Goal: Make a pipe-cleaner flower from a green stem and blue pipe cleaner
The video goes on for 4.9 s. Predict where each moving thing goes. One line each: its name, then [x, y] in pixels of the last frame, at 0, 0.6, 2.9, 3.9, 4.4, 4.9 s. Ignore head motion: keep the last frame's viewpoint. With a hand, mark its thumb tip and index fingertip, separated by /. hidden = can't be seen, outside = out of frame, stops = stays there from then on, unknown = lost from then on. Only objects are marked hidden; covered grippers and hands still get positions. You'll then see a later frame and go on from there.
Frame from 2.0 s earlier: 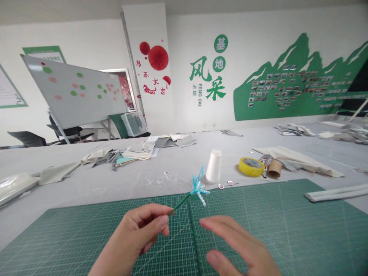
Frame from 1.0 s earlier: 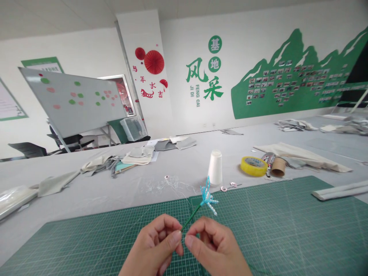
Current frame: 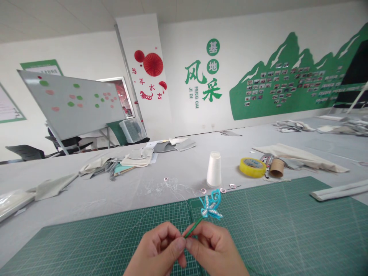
blue flower with green stem: [204, 215] [202, 213] [194, 212] hidden hidden [200, 220]
left hand: [191, 234]/[181, 249] [183, 231]/[177, 243] [165, 231]/[166, 243] unknown
right hand: [181, 238]/[180, 244] [183, 239]/[183, 246] [185, 263]/[184, 274] [191, 261]/[189, 269] unknown

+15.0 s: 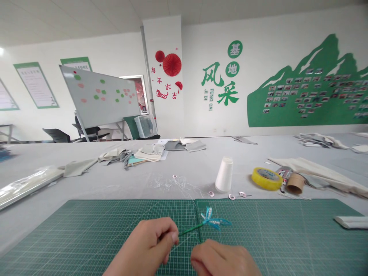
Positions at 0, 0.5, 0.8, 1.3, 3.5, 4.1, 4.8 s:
blue flower with green stem: [205, 223] [211, 223] [222, 247] hidden hidden [209, 228] [218, 228]
left hand: [177, 235]/[173, 251] [183, 236]/[179, 250] [189, 252]/[182, 267] outside outside [180, 237]/[174, 257] [190, 243]/[186, 252]

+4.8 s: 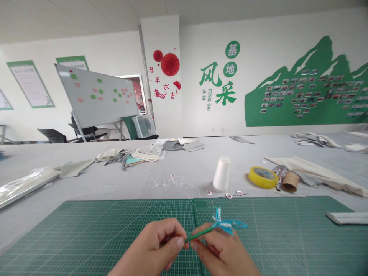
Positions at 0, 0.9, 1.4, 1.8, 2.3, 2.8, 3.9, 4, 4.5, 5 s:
blue flower with green stem: [214, 226] [214, 239] [212, 233] [212, 233] [212, 234] [225, 251] outside outside [203, 271] [210, 242]
left hand: [187, 241]/[182, 251] [200, 249]/[192, 263] [194, 246]/[193, 260] unknown

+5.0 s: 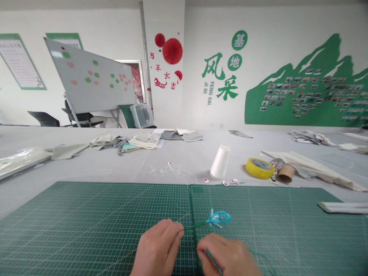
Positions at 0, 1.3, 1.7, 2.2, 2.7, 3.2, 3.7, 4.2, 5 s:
blue flower with green stem: [207, 222] outside [210, 249] [208, 220] [207, 219] [229, 264] [219, 253] [207, 230] [207, 222]
left hand: [178, 233]/[184, 235] [193, 260]/[192, 269] [184, 247]/[191, 253] [178, 231]/[184, 235] [181, 227]/[182, 238] [194, 255]/[190, 268] [185, 248]/[189, 259] [177, 238]/[186, 240] [175, 235]/[192, 223]
right hand: [205, 251]/[198, 260] [207, 243]/[210, 251] [207, 236]/[208, 251] [204, 247]/[200, 255] [200, 241]/[200, 250] [202, 234]/[206, 241] [207, 233]/[209, 245] [209, 235]/[207, 247] [213, 232]/[209, 241]

